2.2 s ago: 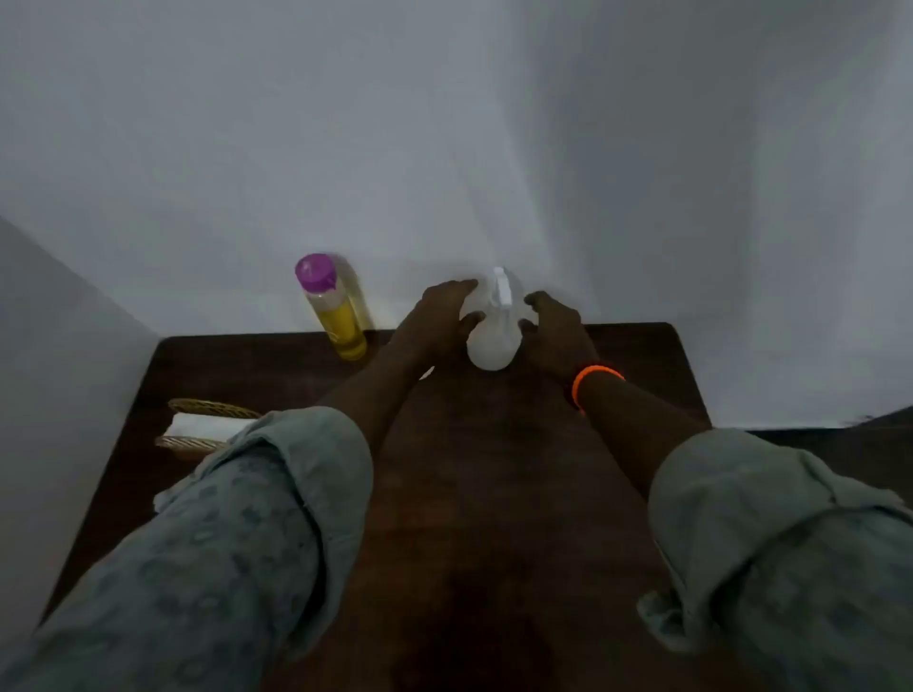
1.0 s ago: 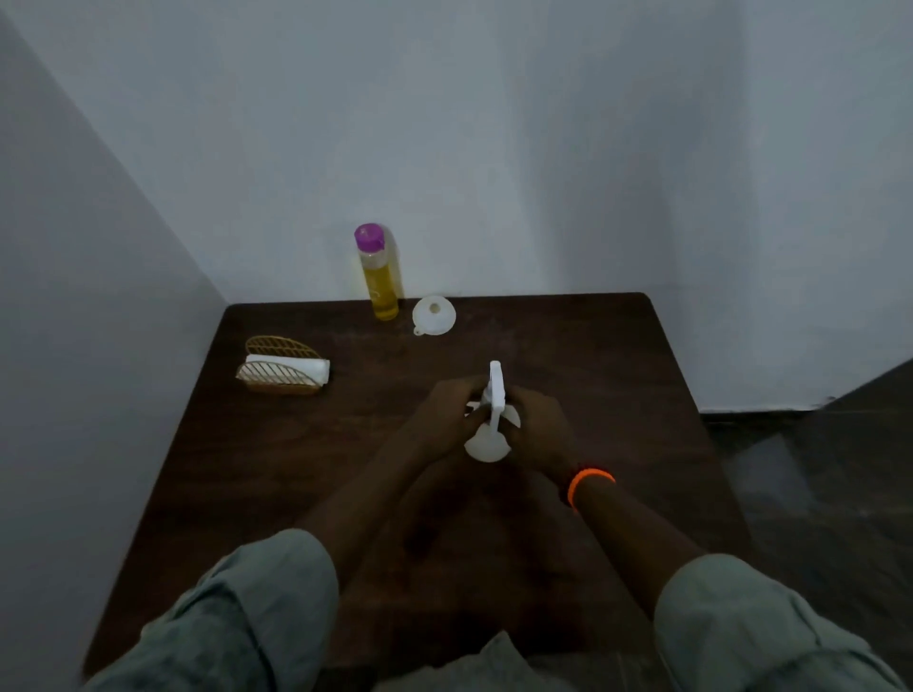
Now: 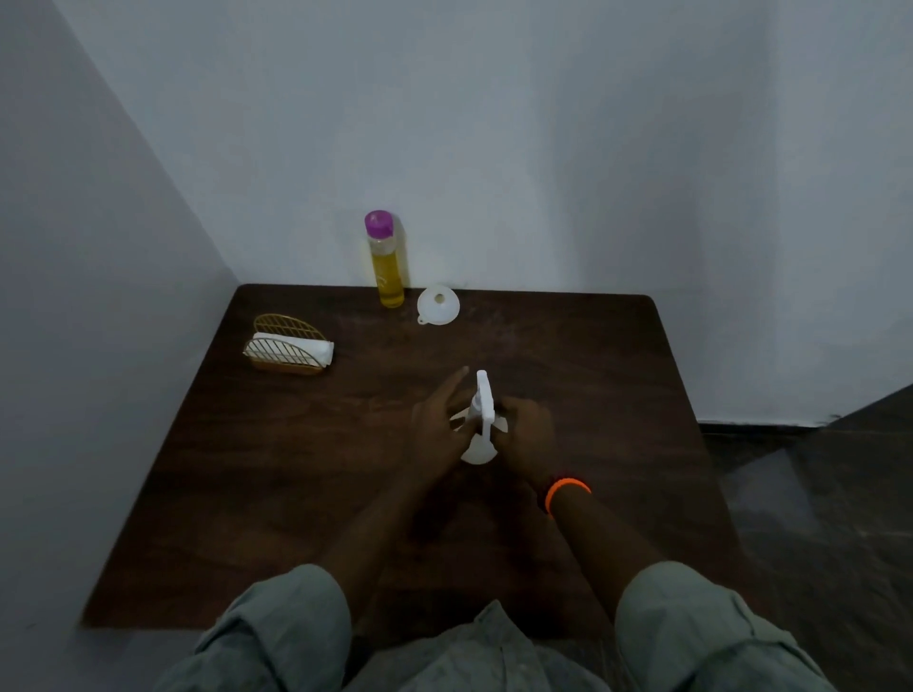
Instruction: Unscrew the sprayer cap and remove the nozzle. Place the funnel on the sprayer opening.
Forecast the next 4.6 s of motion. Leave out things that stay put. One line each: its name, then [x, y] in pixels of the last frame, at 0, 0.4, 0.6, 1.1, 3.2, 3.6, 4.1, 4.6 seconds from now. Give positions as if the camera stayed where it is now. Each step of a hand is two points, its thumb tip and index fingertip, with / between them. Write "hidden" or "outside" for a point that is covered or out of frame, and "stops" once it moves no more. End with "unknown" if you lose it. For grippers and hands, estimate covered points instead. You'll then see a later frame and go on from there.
white trigger nozzle with tube: [484, 396] [484, 395] [483, 396] [484, 394] [391, 316] [283, 363] [298, 445] [319, 455]

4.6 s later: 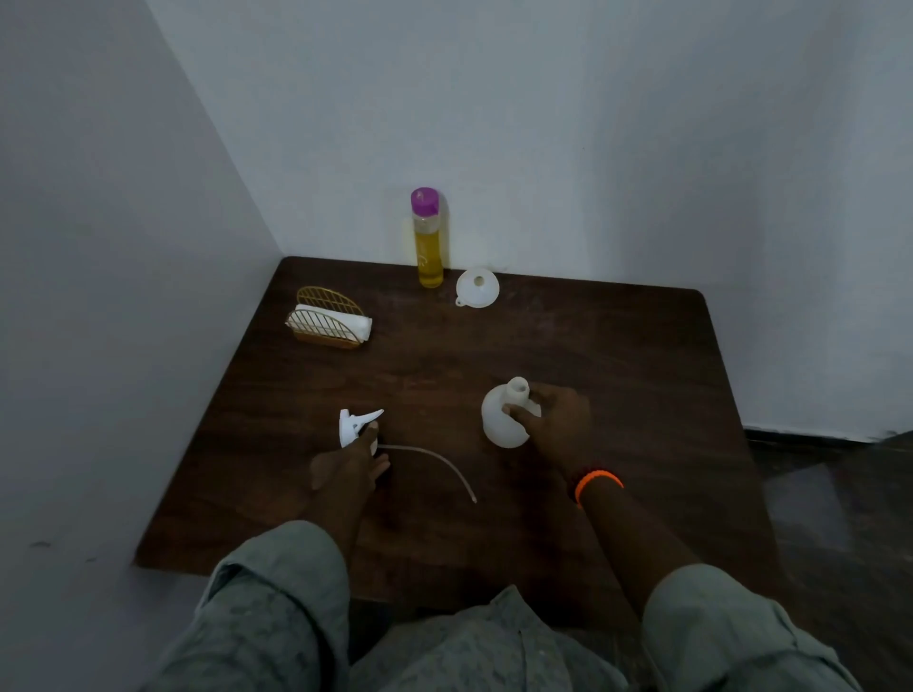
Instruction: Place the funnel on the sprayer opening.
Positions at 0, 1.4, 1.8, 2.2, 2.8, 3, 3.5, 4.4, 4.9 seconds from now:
small white funnel: [478, 288] [478, 288] [478, 286] [490, 268] [520, 351] [518, 362] [518, 370] stops
left hand: [375, 425]/[373, 438] [450, 298]/[450, 306] [455, 289]/[458, 283] [457, 275]/[465, 258] [474, 351]/[486, 335] [474, 363]/[487, 347] [477, 369]/[489, 355] [477, 366]/[477, 358] [420, 264]/[411, 256]
right hand: [505, 407]/[516, 389] [511, 305]/[517, 300] [497, 288]/[501, 275] [514, 259]/[506, 263] [554, 339]/[541, 342] [551, 353]/[539, 353] [550, 362]/[539, 360] [572, 334]/[563, 351] [510, 252]/[517, 253]

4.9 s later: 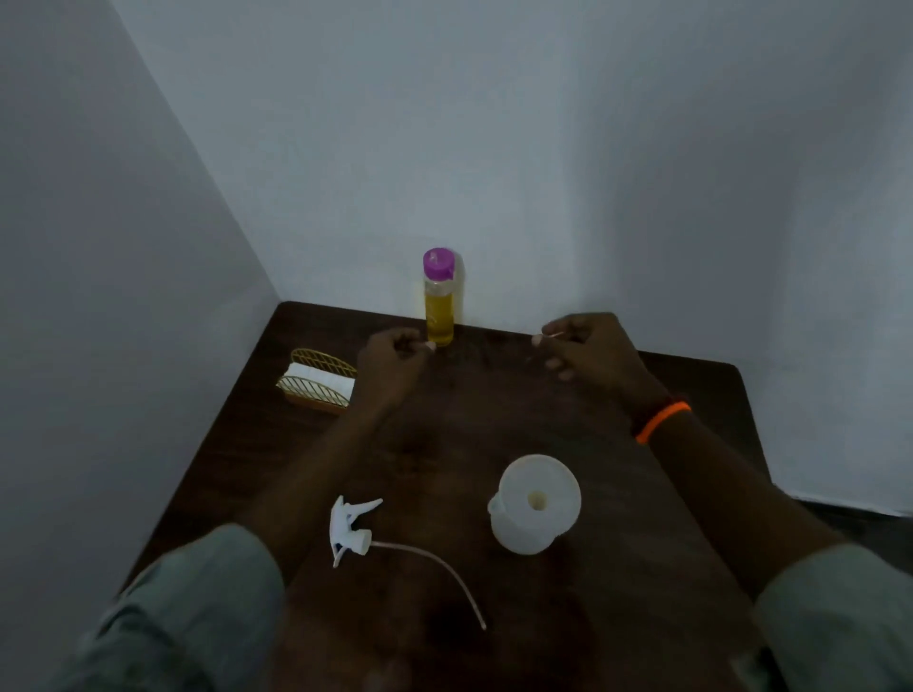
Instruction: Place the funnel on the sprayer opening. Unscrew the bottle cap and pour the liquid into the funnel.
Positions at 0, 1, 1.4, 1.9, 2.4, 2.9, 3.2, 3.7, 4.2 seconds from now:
clear bottle of yellow liquid: [439, 310] [456, 346] [469, 376] [476, 399] [477, 407] [473, 399] [484, 382] [476, 384] [473, 384]
purple bottle cap: [439, 264] [453, 288] [469, 308] [485, 326] [477, 340] [469, 333] [485, 316] [476, 318] [459, 301]
left hand: [430, 345]/[420, 331] [469, 309]/[449, 275] [487, 332]/[471, 275] [522, 350]/[478, 292] [520, 363]/[486, 292] [487, 361]/[458, 287] [457, 346]/[442, 289] [476, 342]/[457, 279] [475, 323]/[451, 259]
right hand: [535, 340]/[542, 338] [445, 334]/[446, 301] [455, 360]/[462, 323] [462, 377]/[479, 328] [458, 397]/[474, 348] [445, 386]/[466, 339] [458, 374]/[479, 327] [454, 370]/[474, 333] [446, 380]/[468, 335]

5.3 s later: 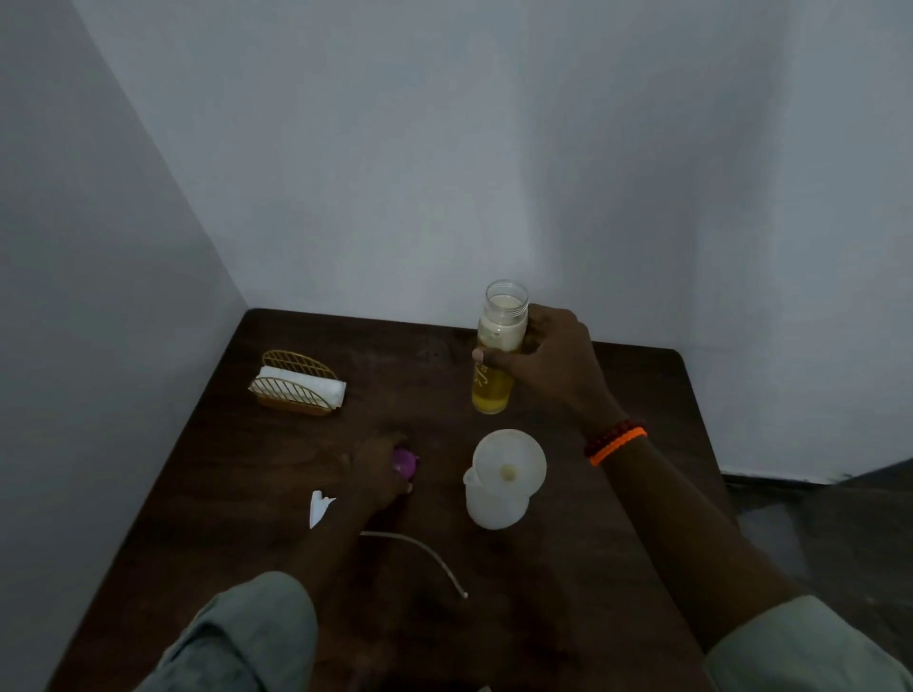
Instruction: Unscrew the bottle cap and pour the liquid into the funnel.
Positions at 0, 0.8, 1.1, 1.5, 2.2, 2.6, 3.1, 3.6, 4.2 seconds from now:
clear bottle of yellow liquid: [496, 351] [601, 439] [585, 441] [594, 455] [613, 455] [616, 454] [619, 450] stops
left hand: [412, 488]/[405, 440] [479, 455]/[483, 462] stops
right hand: [480, 351]/[498, 325] [574, 449]/[586, 391] [563, 471]/[570, 408] [575, 477]/[568, 407] [579, 475]/[565, 404] [581, 475]/[565, 408] [586, 472]/[568, 404] stops

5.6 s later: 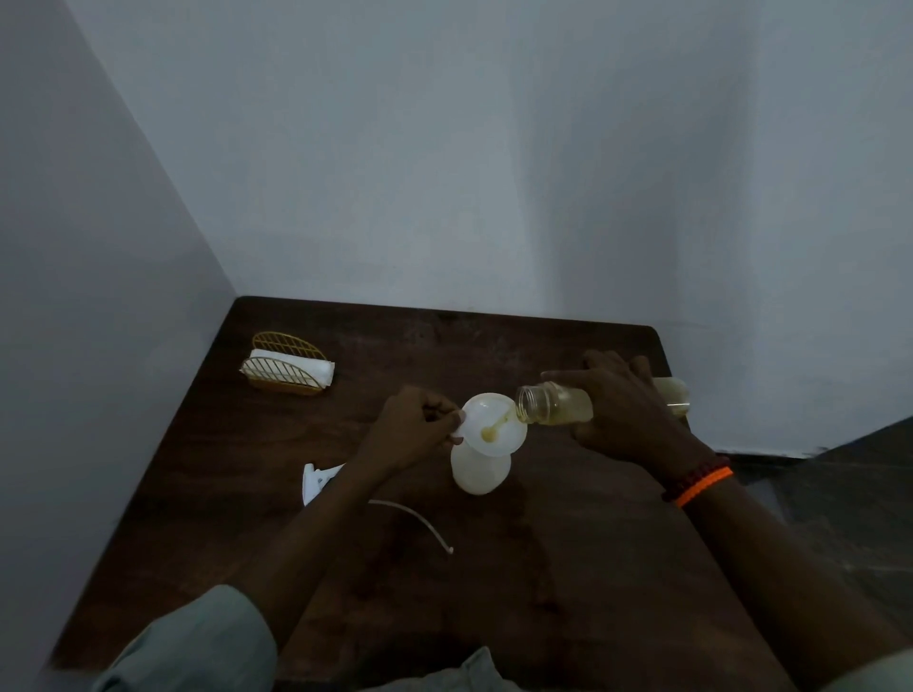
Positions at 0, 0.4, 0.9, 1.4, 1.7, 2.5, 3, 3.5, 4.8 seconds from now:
clear bottle of yellow liquid: [598, 401] [600, 399] [599, 398] [601, 397] [601, 396] [604, 397] [603, 393] [604, 392] [556, 411]
right hand: [568, 425]/[546, 368] [568, 423]/[546, 367] [569, 424]/[546, 367] [571, 423]/[548, 365] [571, 422]/[547, 365] [574, 422]/[548, 365] [571, 420]/[547, 362] [574, 422]/[548, 364] [539, 442]/[538, 388]

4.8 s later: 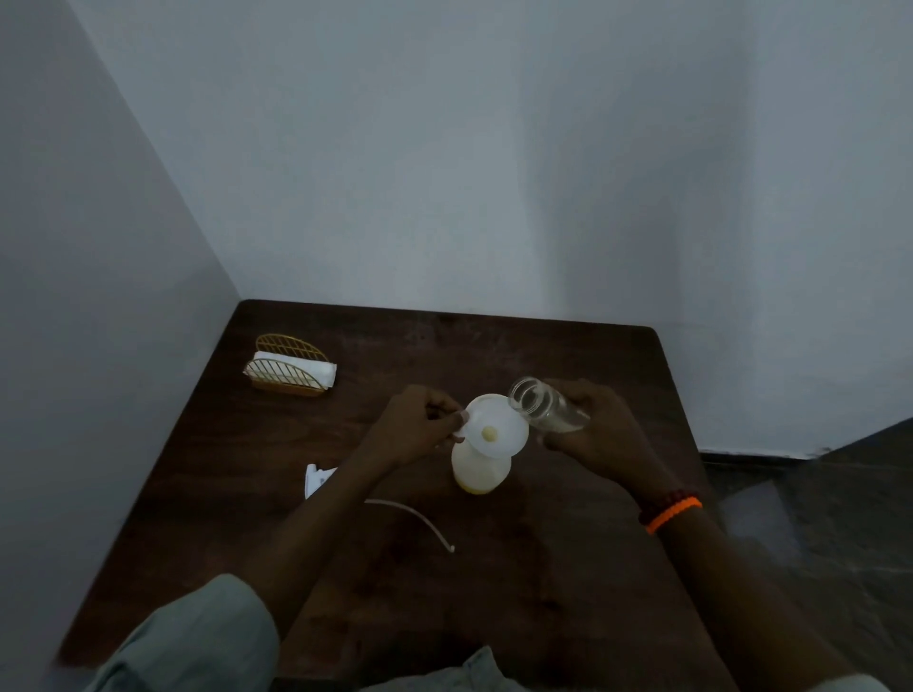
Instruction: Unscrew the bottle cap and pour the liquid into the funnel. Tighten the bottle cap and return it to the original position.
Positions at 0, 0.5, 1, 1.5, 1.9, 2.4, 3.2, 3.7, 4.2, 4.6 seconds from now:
clear bottle of yellow liquid: [555, 410] [583, 374] [568, 362] [571, 365] [575, 366] [579, 380] [577, 387] [582, 385] [576, 379] [587, 372]
purple bottle cap: hidden hidden [390, 438] [390, 439] [471, 310] [586, 314] [585, 327] [589, 315] [585, 313] [597, 306]
left hand: [465, 414]/[469, 421] [463, 410]/[466, 425] [383, 445]/[377, 439] [393, 446]/[382, 421] [480, 329]/[464, 297] [588, 333]/[583, 284] [590, 356]/[596, 295] [598, 329]/[595, 277] [618, 324]/[608, 284] [585, 313]/[582, 270]
right hand: [538, 440]/[537, 387] [560, 380]/[572, 339] [549, 366]/[563, 327] [553, 369]/[568, 333] [556, 371]/[573, 334] [558, 374]/[574, 339] [555, 380]/[568, 344] [558, 370]/[575, 336] [554, 368]/[570, 338] [566, 359]/[584, 319]

